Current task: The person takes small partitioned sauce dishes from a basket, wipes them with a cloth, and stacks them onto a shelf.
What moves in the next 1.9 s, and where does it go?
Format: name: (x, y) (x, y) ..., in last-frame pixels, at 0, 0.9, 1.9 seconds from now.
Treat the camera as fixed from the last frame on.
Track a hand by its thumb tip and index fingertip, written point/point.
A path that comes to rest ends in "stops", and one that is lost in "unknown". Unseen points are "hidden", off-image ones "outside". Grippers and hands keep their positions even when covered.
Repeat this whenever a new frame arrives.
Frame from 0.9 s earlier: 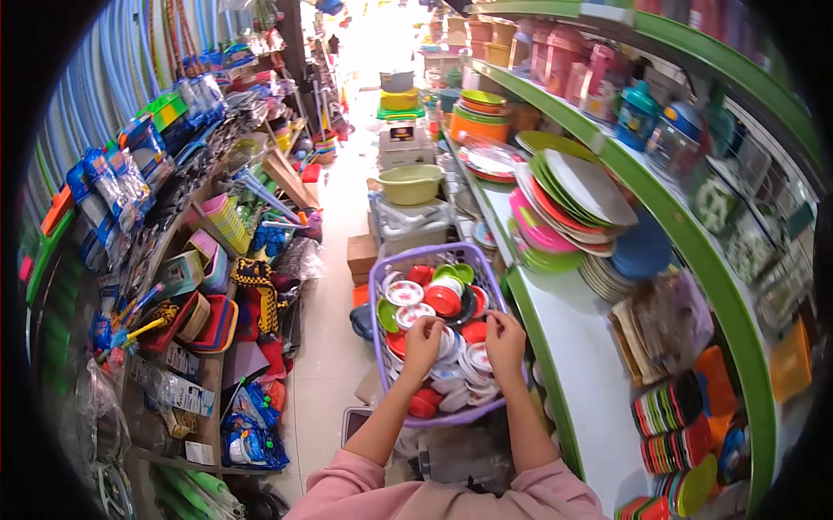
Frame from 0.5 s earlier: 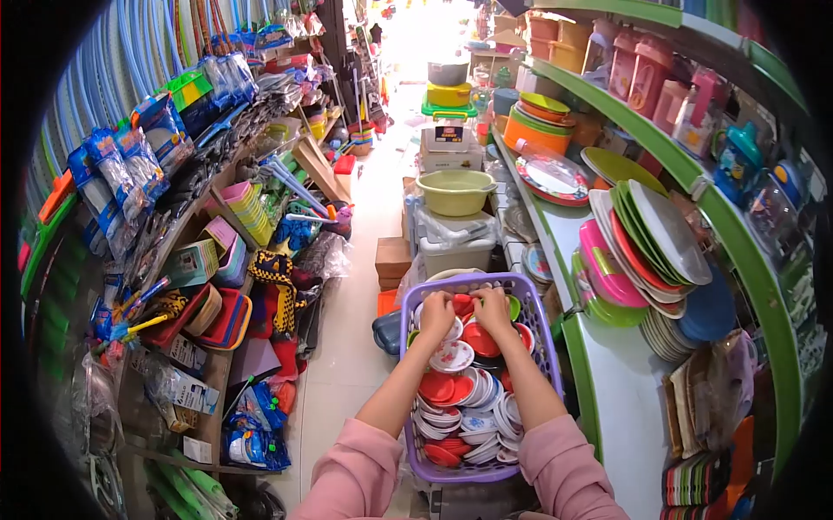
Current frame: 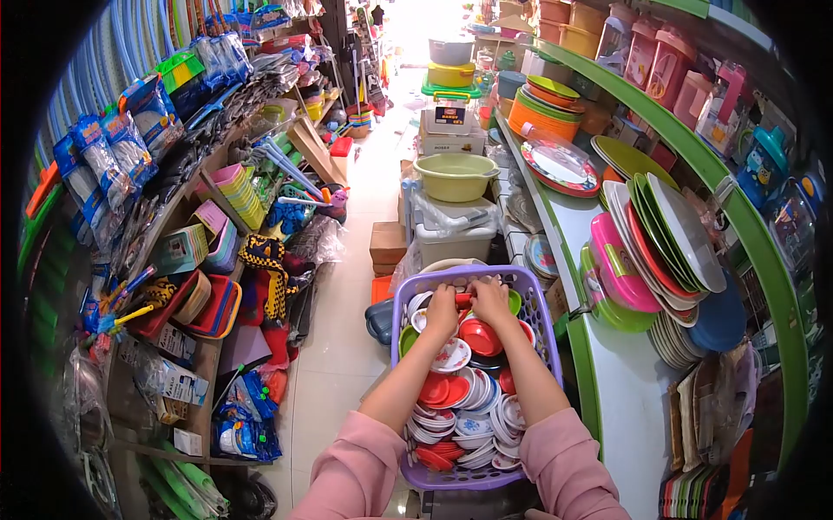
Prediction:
red partitioned sauce dish: (463, 302) (557, 431) hidden
left hand: (454, 304)/(455, 295) (528, 428)/(527, 401) unknown
right hand: (473, 298)/(471, 291) (549, 454)/(543, 444) unknown

